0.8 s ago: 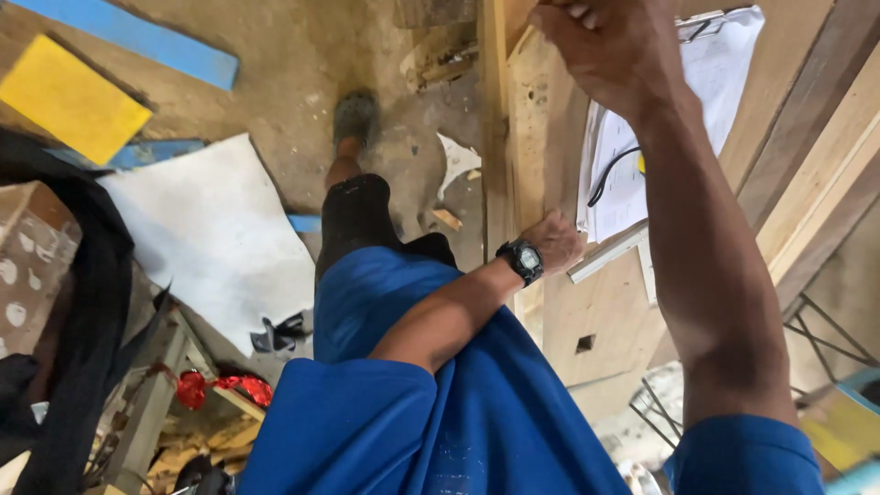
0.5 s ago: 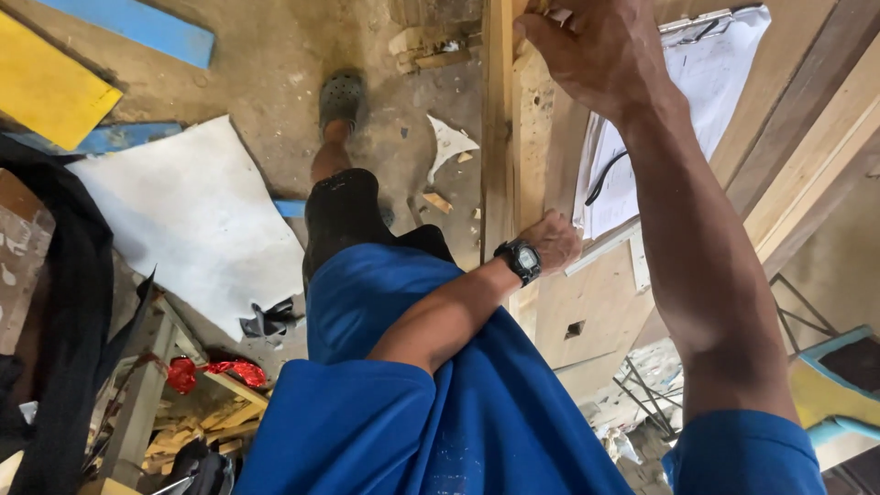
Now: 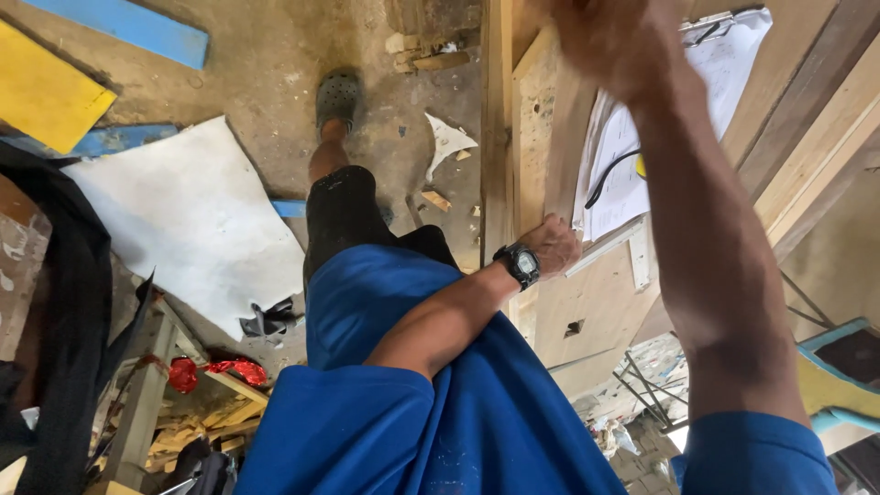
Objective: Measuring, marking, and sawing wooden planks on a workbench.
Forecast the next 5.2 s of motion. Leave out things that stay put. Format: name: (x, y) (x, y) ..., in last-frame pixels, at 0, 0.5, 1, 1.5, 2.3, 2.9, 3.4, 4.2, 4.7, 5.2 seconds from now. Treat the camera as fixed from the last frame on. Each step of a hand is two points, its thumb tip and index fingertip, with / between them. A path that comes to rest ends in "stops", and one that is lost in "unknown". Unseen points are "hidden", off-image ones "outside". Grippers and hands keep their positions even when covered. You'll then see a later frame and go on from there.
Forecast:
wooden plank with stained angled end: (533, 227) (533, 226) (531, 225) (534, 228) (524, 232) (492, 251) (526, 225) (652, 53) (659, 82) (659, 82)
long orange-toned wooden plank: (496, 172) (496, 172) (496, 172) (496, 172) (496, 172) (496, 172) (496, 172) (496, 172) (496, 172) (530, 283)
orange pencil: hidden hidden hidden hidden hidden (551, 350) (548, 387) (576, 265) (593, 246) (610, 227)
left hand: (567, 239)/(556, 250) (570, 238)/(557, 249) (569, 235)/(557, 249) (567, 241)/(561, 247) (563, 246)/(562, 243) (535, 304)/(535, 266) (554, 265)/(575, 243) (685, 144)/(712, 133) (677, 191)/(672, 186) (577, 320)/(571, 313)
right hand: outside/(528, 5) (524, 23)/(540, 26) (520, 14)/(531, 1) outside/(587, 11) outside (566, 346)/(559, 345) (559, 389)/(560, 385) (609, 263)/(609, 261) (590, 274)/(588, 272) (496, 390)/(497, 388)

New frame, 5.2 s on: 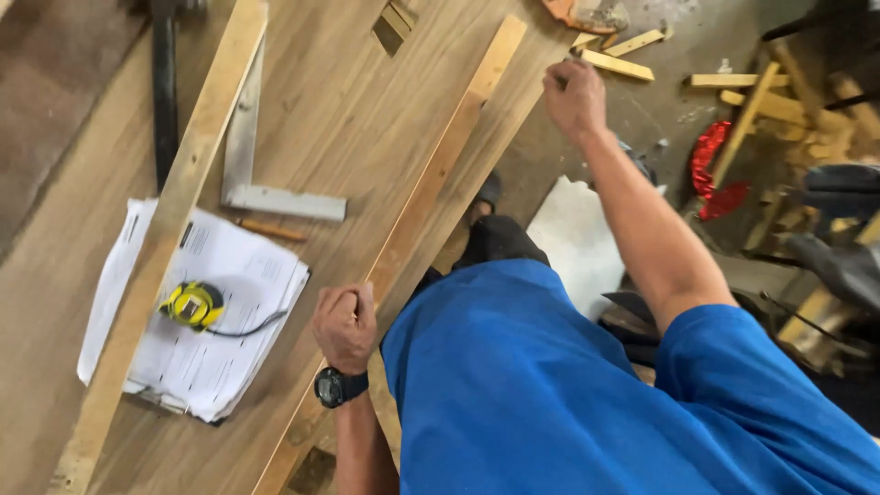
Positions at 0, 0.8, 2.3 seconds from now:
long orange-toned wooden plank: (378, 282) (413, 227) (463, 141)
hand saw with orange handle: (580, 12) (709, 79) (712, 183)
left hand: (362, 280)/(360, 310) (522, 99)/(513, 74) (525, 49)/(495, 35)
right hand: (548, 76)/(546, 68) (681, 125)/(690, 109) (671, 230)/(670, 232)

